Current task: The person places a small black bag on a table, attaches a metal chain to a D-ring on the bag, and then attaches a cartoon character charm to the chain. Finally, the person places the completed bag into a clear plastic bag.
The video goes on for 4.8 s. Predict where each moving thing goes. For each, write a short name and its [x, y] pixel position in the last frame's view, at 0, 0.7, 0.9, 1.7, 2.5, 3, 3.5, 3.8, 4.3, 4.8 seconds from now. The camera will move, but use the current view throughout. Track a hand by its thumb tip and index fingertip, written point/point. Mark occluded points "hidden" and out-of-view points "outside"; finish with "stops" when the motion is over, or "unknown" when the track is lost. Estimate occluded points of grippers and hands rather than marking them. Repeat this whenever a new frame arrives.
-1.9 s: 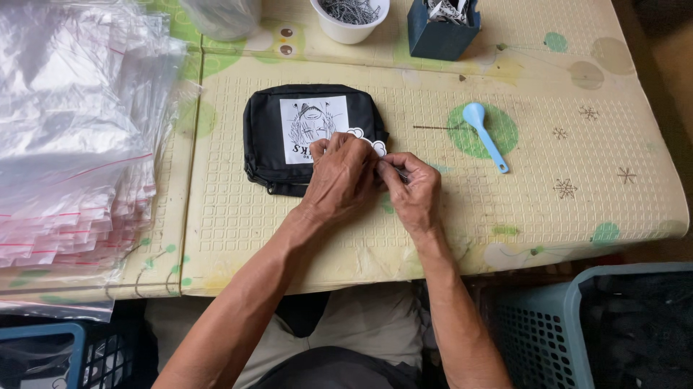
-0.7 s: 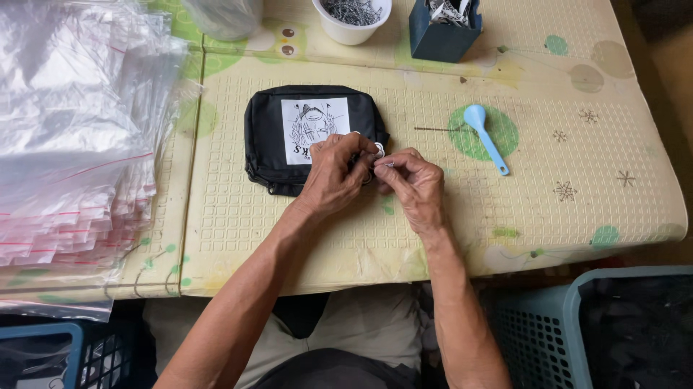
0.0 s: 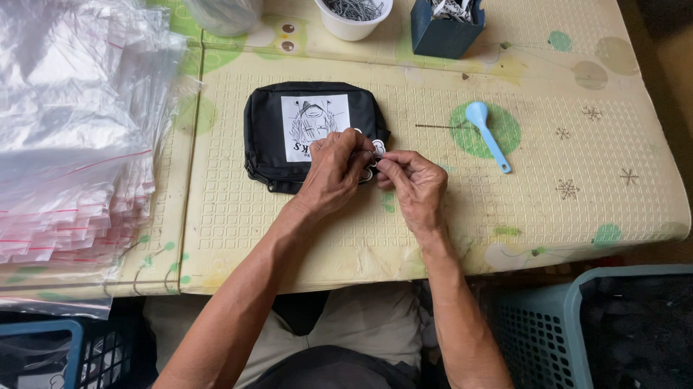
right hand: [382, 160]/[384, 158] [391, 155]/[385, 157] [393, 155]/[386, 157] [387, 156]/[382, 158] [396, 155]/[390, 159] [394, 157]/[389, 159] [390, 157]/[386, 159] [388, 158]/[384, 161] [384, 159]/[382, 165] [390, 157]/[388, 161]

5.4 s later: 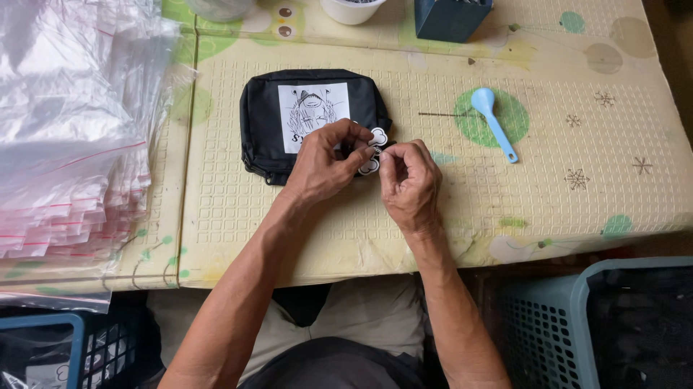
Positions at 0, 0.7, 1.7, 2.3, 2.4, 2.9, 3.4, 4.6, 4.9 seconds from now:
right hand: [386, 151]/[386, 157] [382, 153]/[382, 160] [377, 151]/[376, 149] [369, 156]/[373, 146] [370, 155]/[372, 148] [376, 152]/[376, 152] [383, 148]/[382, 151] [391, 147]/[387, 146] [388, 145]/[382, 145]

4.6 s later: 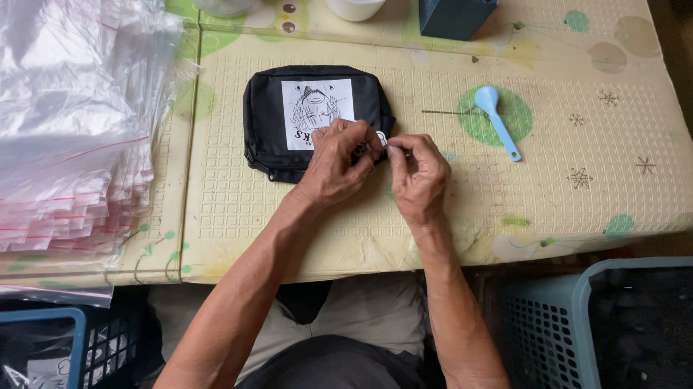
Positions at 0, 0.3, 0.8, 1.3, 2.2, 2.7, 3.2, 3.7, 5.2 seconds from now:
left hand: [376, 158]/[379, 151] [376, 154]/[380, 149] [375, 151]/[384, 145] [373, 147]/[380, 140] [373, 141]/[370, 150] stops
right hand: [394, 144]/[391, 142] [391, 141]/[386, 142] [390, 143]/[388, 142] [380, 149]/[381, 146] [388, 144]/[385, 144] [380, 147]/[377, 150] [380, 146]/[375, 147] [381, 147]/[377, 146] [383, 149]/[382, 153]

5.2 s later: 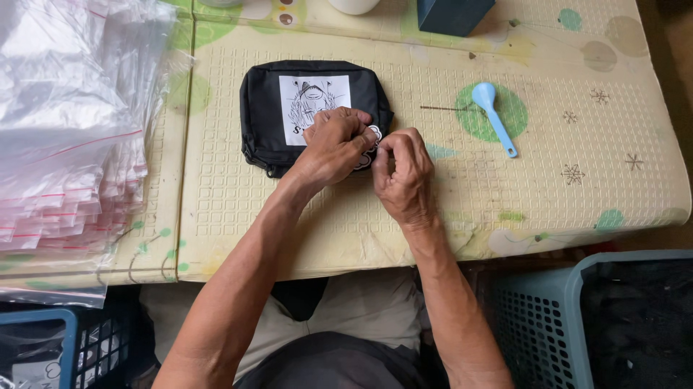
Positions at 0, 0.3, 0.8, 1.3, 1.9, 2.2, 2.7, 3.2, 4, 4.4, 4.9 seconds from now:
small metal chain: [378, 146] [379, 148] [382, 145] [385, 148] [385, 146] [387, 145] [387, 145] [390, 149] [388, 151] [389, 150] [400, 143]
left hand: [374, 132]/[374, 145] [373, 128]/[373, 143] [375, 129]/[374, 144] [376, 130]/[375, 146] [382, 162]/[380, 139] [375, 162]/[378, 141] [369, 162]/[382, 142] [382, 154]/[380, 147] stops
right hand: [385, 144]/[384, 148] [385, 153]/[389, 143] [389, 147]/[387, 147] [378, 151]/[386, 141] [401, 143]/[399, 150] [407, 143]/[404, 151] [406, 143]/[404, 146] [404, 151]/[402, 156] [407, 146]/[402, 156] [420, 138]/[416, 145] [411, 130]/[418, 135]

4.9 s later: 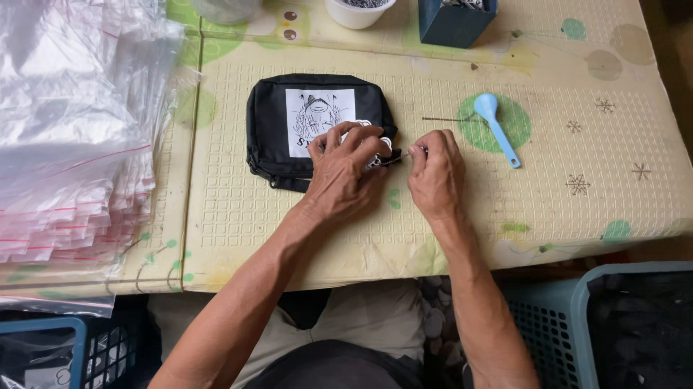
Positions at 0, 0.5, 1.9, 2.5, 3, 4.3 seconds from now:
cartoon skull-and-crossbones charm: [368, 149] [368, 149] [368, 163] [369, 173] stops
small metal chain: [402, 157] [400, 142] [386, 137] [396, 138] stops
white NAWRI label sticker: hidden hidden hidden hidden outside [346, 115]
left hand: [381, 172]/[385, 157] [381, 172]/[381, 158] [383, 186]/[380, 161] [317, 112]/[309, 118] [307, 109]/[299, 132] [292, 120]/[291, 119]
right hand: [412, 143]/[420, 147] [410, 128]/[416, 133] [372, 123]/[374, 122] [479, 21]/[471, 17] outside [364, 120]/[356, 101]

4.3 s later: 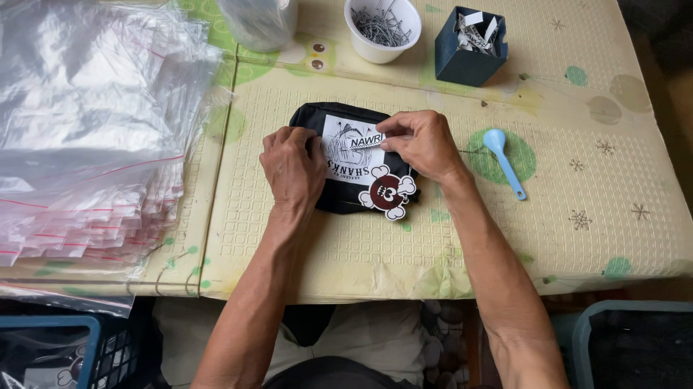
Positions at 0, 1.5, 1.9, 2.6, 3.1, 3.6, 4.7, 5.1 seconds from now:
small black bag with white printed patch: [349, 157] [349, 156] [350, 156] [349, 156] [354, 157] [356, 157] [399, 171] [428, 179]
white NAWRI label sticker: [367, 140] [331, 157] [333, 149] [333, 140] [345, 154] [373, 187] stops
clear plastic zip bag: [97, 115] [97, 115] [97, 115] [97, 115] [97, 115] [97, 115] [54, 121] [141, 141]
left hand: [316, 142]/[314, 140] [313, 142]/[316, 138] [307, 142]/[316, 137] [307, 141]/[316, 135] [305, 142]/[318, 136] [308, 141]/[319, 134] [118, 158]/[145, 166] [290, 129]/[286, 142]
right hand: [383, 146]/[377, 128] [341, 145]/[335, 141] [333, 147]/[342, 138] [336, 148]/[344, 138] [359, 153]/[348, 154] [415, 145]/[428, 135] [453, 175]/[459, 185] [490, 182]/[491, 190]

